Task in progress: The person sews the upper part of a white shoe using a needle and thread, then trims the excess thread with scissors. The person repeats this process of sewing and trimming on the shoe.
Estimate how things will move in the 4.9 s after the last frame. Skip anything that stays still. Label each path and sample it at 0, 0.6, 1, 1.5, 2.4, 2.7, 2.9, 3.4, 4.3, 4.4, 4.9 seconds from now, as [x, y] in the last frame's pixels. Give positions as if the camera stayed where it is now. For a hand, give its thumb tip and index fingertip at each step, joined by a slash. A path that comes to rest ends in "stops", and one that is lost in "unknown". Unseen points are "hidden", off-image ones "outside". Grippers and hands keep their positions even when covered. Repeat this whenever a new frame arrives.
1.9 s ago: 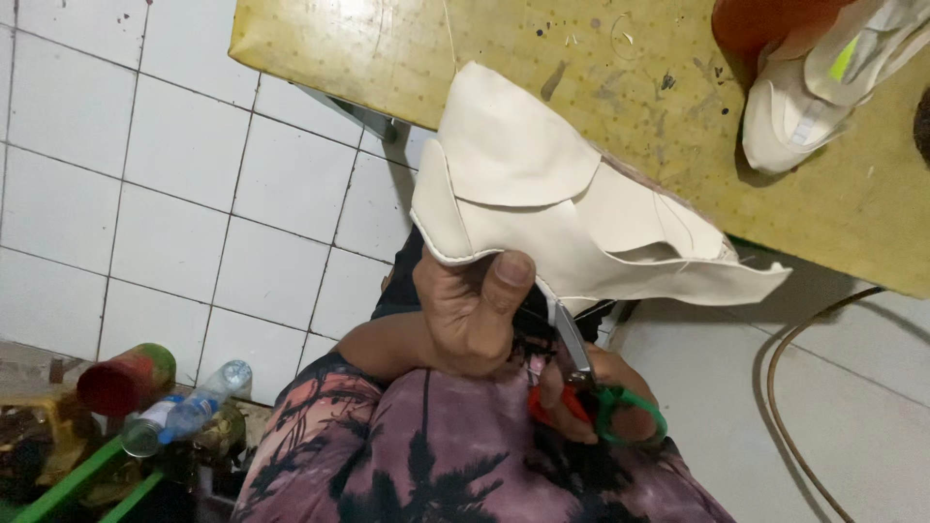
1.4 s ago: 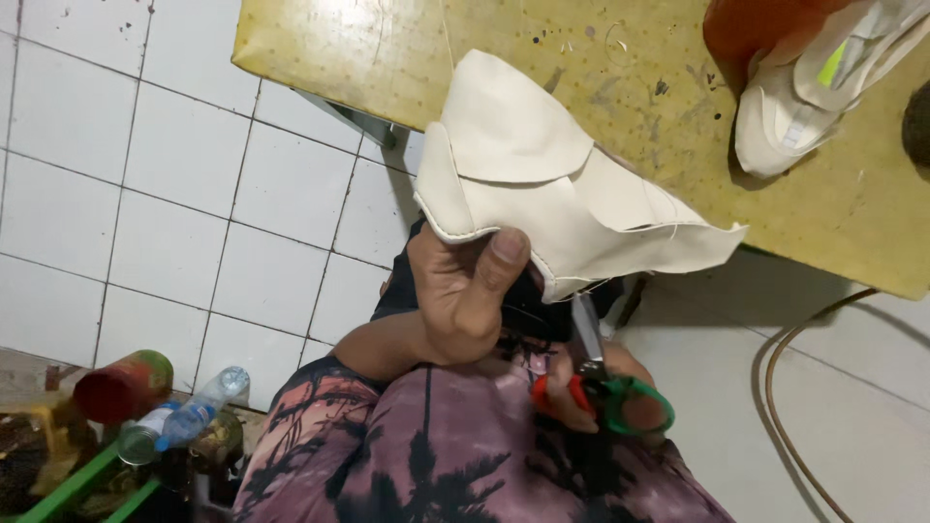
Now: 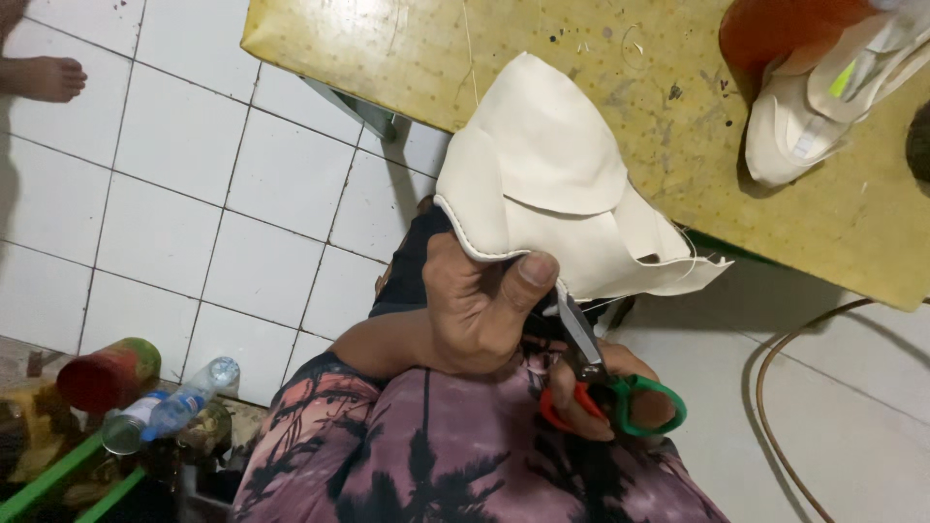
white shoe with lime insole: [552, 196] [555, 200] [558, 203] [559, 202] [561, 203] [560, 207] [558, 207] [558, 205] [574, 210] [575, 210] [570, 163]
scissors with red and green handles: [594, 372] [597, 377] [600, 379] [599, 376] [598, 377] [600, 380] [600, 377] [602, 379] [608, 376] [610, 376] [686, 344]
left hand: [545, 257]/[556, 237] [548, 265]/[558, 246] [544, 267]/[558, 240] [551, 266]/[565, 239] [554, 268]/[565, 254] [550, 272]/[562, 255] [546, 270]/[560, 257] [550, 270]/[561, 248] [562, 271]/[567, 265] [562, 273]/[569, 265] [553, 202]/[555, 231]
right hand: [663, 409]/[554, 403] [663, 414]/[556, 410] [666, 416]/[559, 406] [665, 412]/[558, 405] [665, 415]/[557, 404] [664, 411]/[557, 402] [670, 423]/[562, 408] [669, 416]/[560, 405] [672, 405]/[566, 398] [674, 410]/[567, 398] [666, 406]/[595, 328]

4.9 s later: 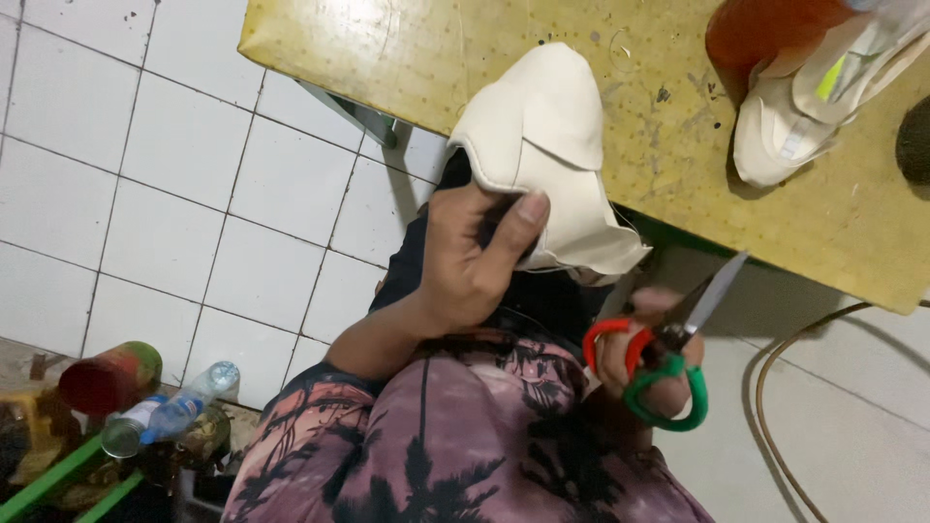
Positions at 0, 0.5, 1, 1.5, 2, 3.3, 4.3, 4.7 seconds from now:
white shoe with lime insole: [549, 160] [573, 161] [548, 155] [541, 158] [553, 142] [571, 123] stops
scissors with red and green handles: [668, 340] [574, 271] [561, 244] [561, 241] [603, 225] [589, 262] [594, 265] [604, 273]
left hand: [532, 197]/[537, 227] [579, 178]/[562, 178] [495, 154]/[500, 135] [493, 196]/[489, 168] [549, 150]/[536, 135] [552, 115]/[558, 139] [553, 118]/[562, 143] [556, 120]/[564, 145]
right hand: [650, 402]/[580, 325] [554, 251]/[553, 266] [531, 223]/[550, 196] [530, 222]/[550, 200] [569, 258]/[579, 219] [661, 285]/[552, 288] [655, 299]/[559, 290] [663, 285]/[566, 302]

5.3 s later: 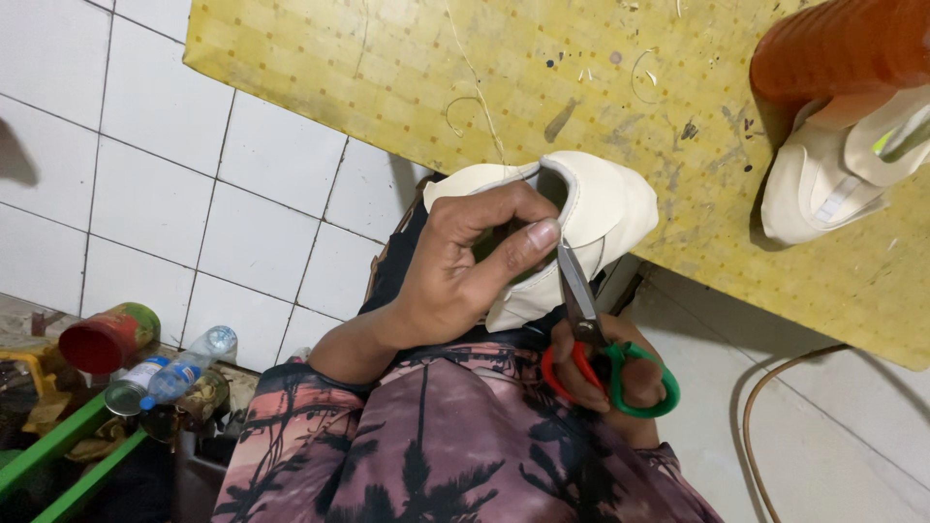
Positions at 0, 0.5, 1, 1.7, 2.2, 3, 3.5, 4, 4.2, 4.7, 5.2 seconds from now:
white shoe with lime insole: [573, 225] [570, 228] [570, 224] [564, 240] [551, 244] [568, 231] [582, 226] stops
scissors with red and green handles: [590, 334] [603, 339] [584, 327] [691, 210] [669, 130] stops
left hand: [552, 227]/[549, 247] [546, 224]/[544, 249] [544, 221]/[537, 246] [532, 183]/[534, 204] [553, 149]/[554, 169] [549, 266]/[541, 244] [574, 260]/[569, 249] [570, 258]/[566, 250] [571, 257]/[567, 249] [571, 257]/[563, 251] [570, 265]/[565, 251]
right hand: [653, 372]/[554, 354] [663, 376]/[566, 348] [647, 365]/[542, 342] [667, 247]/[725, 199] [638, 194]/[679, 134] [631, 280]/[674, 211] [608, 321]/[606, 264] [595, 284]/[594, 270] stops

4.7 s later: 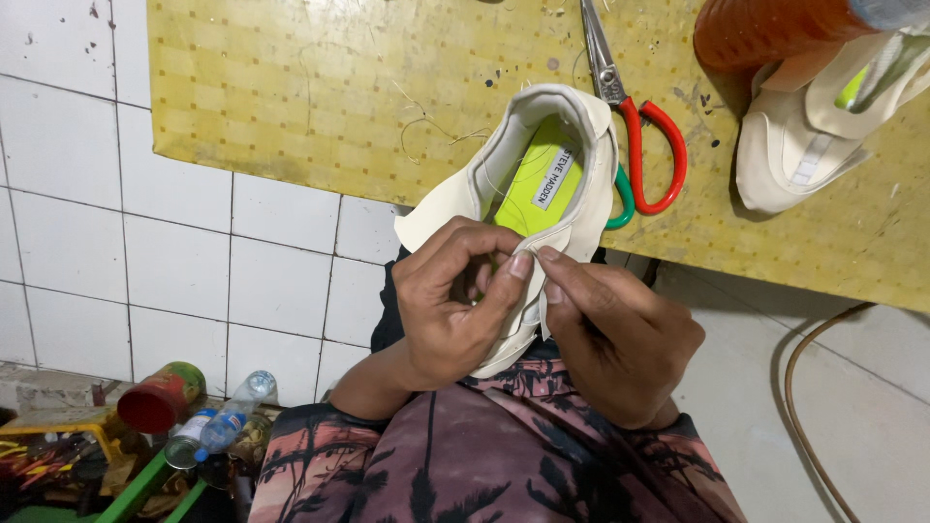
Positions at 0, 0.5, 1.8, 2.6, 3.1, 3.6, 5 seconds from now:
white shoe with lime insole: [532, 216] [530, 219] [530, 221] [529, 215] [533, 219] [545, 235] [516, 226]
left hand: [527, 254]/[521, 249] [528, 261]/[524, 249] [549, 281]/[546, 274] [548, 278]/[540, 280] [552, 287]/[541, 279] [548, 282]/[551, 273] [487, 254]/[499, 244]
right hand: [559, 277]/[551, 262] [566, 275]/[554, 261] [593, 299]/[572, 265] [574, 275]/[557, 262] [578, 272]/[580, 247] [605, 265]/[603, 265] [549, 315]/[542, 329]

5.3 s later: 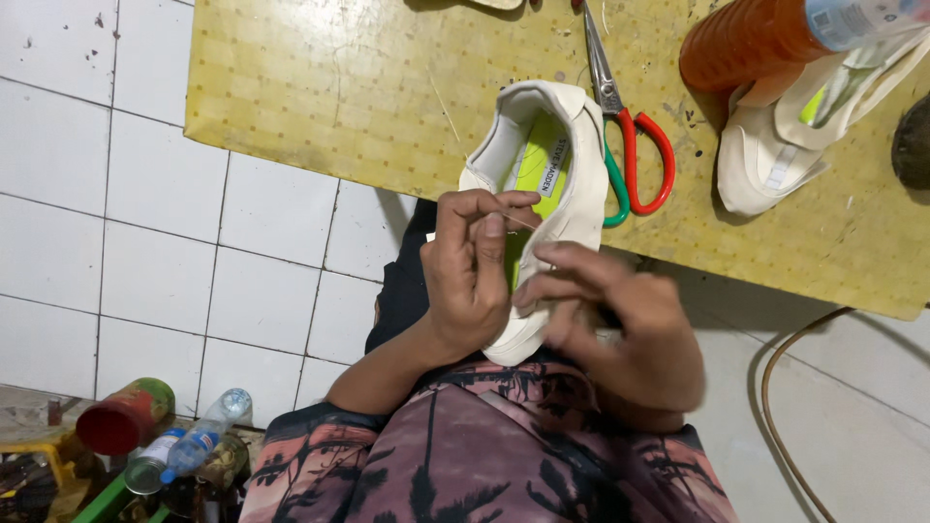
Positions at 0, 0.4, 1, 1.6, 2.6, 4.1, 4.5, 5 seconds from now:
white shoe with lime insole: [545, 211] [548, 208] [535, 222] [541, 207] [530, 205] [519, 196] [522, 207] [514, 199]
needle and thread: [517, 222] [511, 211] [487, 222] [509, 229] [497, 222] [507, 214] [510, 219] [513, 224]
left hand: [490, 219]/[501, 212] [495, 237]/[545, 228] [466, 229]/[473, 252] [480, 221]/[489, 217] [493, 220]/[490, 215] [417, 200]/[381, 186] [514, 235]/[503, 224] [505, 219]/[500, 214]
right hand: [553, 311]/[565, 265] [548, 274]/[560, 241] [737, 219]/[742, 194] [544, 223]/[542, 223] [513, 230]/[513, 224] [513, 219]/[512, 212] [558, 243]/[572, 215] [537, 241]/[528, 223]

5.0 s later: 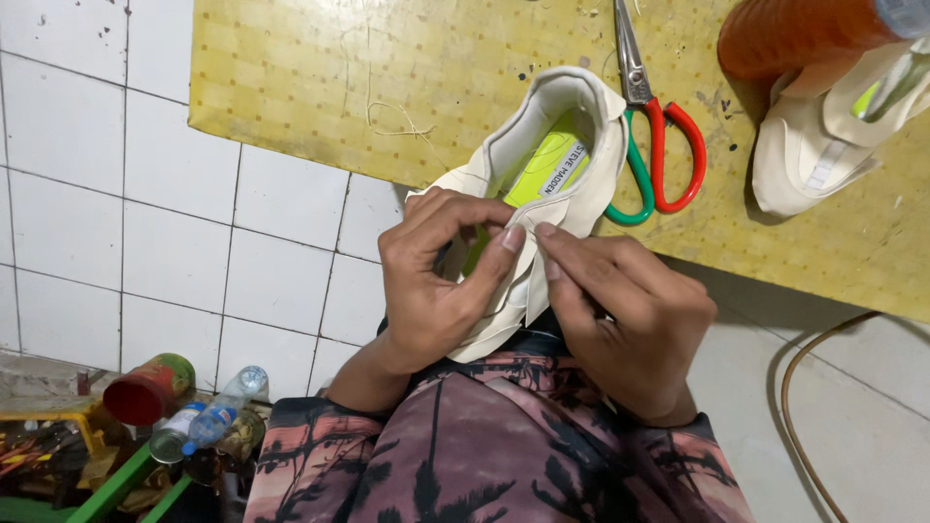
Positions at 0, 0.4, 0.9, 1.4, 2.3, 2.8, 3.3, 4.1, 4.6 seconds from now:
needle and thread: [529, 230] [527, 226] [526, 226] [529, 228] [556, 242] [555, 236] [559, 235] [574, 239] [559, 236]
left hand: [520, 226]/[514, 219] [522, 229]/[517, 219] [520, 227]/[516, 222] [524, 231]/[520, 225] [548, 243]/[544, 247] [551, 231]/[537, 253] [551, 242]/[539, 245] [549, 234]/[548, 236] [538, 236]/[547, 233]
right hand: [554, 247]/[544, 230] [554, 235]/[539, 226] [557, 240]/[536, 224] [567, 242]/[539, 224] [586, 255]/[553, 218] [572, 225]/[559, 228] [571, 226]/[567, 221] [590, 238]/[588, 240] [567, 242]/[571, 239]

